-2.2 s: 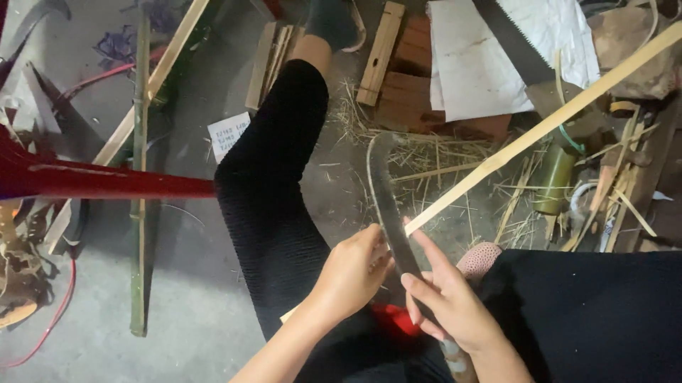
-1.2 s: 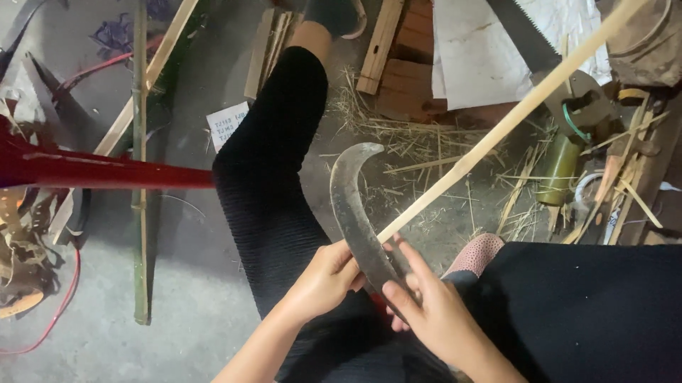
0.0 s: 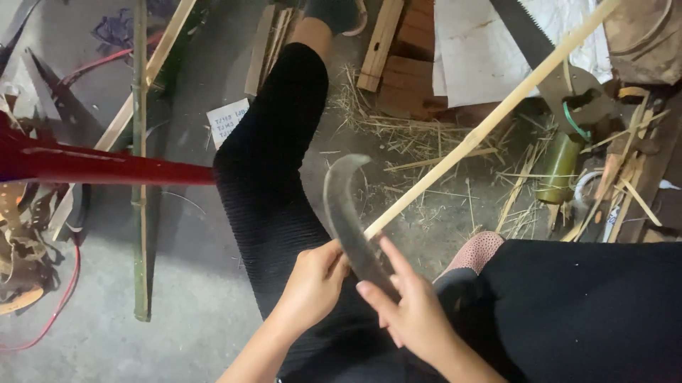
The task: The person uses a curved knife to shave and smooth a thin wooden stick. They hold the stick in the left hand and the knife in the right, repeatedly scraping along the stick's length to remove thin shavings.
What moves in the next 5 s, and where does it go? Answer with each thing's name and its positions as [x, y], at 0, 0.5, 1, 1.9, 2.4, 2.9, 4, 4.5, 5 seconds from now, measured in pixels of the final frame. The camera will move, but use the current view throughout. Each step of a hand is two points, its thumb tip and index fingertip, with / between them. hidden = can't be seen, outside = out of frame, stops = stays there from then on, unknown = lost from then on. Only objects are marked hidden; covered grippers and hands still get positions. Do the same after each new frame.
curved hooked knife: [371, 274] [387, 261] [373, 273] [373, 274] [375, 254] [361, 267] [370, 274] [384, 267] [389, 260]
thin pale bamboo stick: [448, 163] [432, 195] [435, 199] [417, 189] [370, 212] [372, 215] [431, 211] [410, 221] [396, 223]
left hand: [349, 254]/[349, 271] [340, 269]/[342, 294] [344, 263]/[355, 254] [352, 257]/[357, 270] [351, 231]/[359, 241] [327, 249]/[330, 261] [338, 269]/[346, 282] [336, 267]/[339, 287] [334, 266]/[343, 281]
right hand: [365, 284]/[383, 233] [378, 276]/[400, 221] [366, 289]/[384, 224] [362, 290]/[388, 231] [369, 270]/[380, 224] [364, 278]/[372, 235] [371, 294]/[389, 227] [376, 290]/[397, 237] [380, 289]/[404, 233]

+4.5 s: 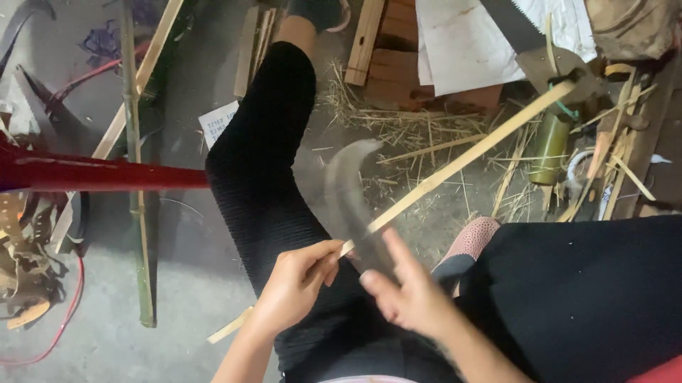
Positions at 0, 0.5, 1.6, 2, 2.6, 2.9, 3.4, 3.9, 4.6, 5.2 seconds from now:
curved hooked knife: [375, 257] [379, 250] [381, 244] [355, 267] [386, 243] [384, 237] [423, 238] [422, 245] [373, 252] [367, 256]
thin pale bamboo stick: [396, 210] [383, 212] [368, 215] [394, 201] [366, 222] [358, 224] [383, 223] [392, 212] [374, 219] [367, 222]
left hand: [327, 259]/[331, 278] [324, 258]/[334, 272] [318, 256]/[325, 272] [314, 265]/[324, 277] [320, 256]/[340, 257] [315, 255]/[333, 263] [323, 268]/[321, 256] [371, 227]/[376, 226] [357, 236]/[365, 248] [341, 242]/[351, 255]
right hand: [368, 279]/[387, 227] [372, 279]/[393, 223] [375, 271]/[394, 219] [365, 285]/[379, 222] [378, 267]/[395, 213] [382, 261]/[394, 208] [418, 241]/[413, 200] [402, 252]/[403, 209] [367, 265]/[379, 220] [361, 271]/[381, 222]

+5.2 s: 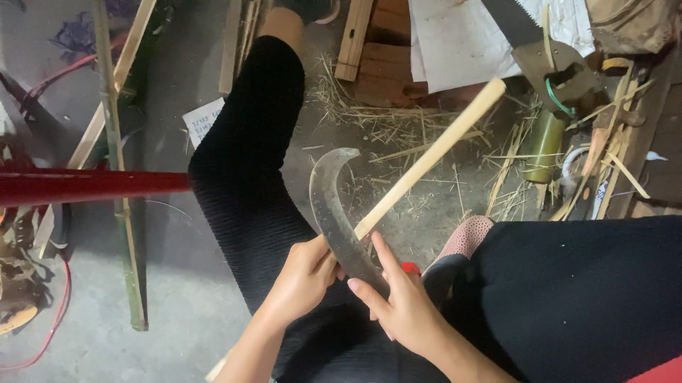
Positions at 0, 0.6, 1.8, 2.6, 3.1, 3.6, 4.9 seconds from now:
curved hooked knife: [360, 266] [400, 244] [415, 246] [364, 271] [371, 266] [381, 257] [515, 270]
thin pale bamboo stick: [360, 231] [328, 255] [339, 246] [331, 251] [328, 245] [315, 238] hidden
left hand: [333, 252]/[343, 267] [322, 255]/[339, 268] [344, 258]/[333, 246] [338, 235]/[352, 246] [338, 229]/[340, 248] [326, 222]/[342, 228] unknown
right hand: [354, 283]/[374, 229] [381, 261]/[406, 210] [407, 254]/[413, 202] [351, 292]/[375, 221] [357, 289]/[373, 220] [368, 282]/[379, 228] [526, 265]/[507, 222]

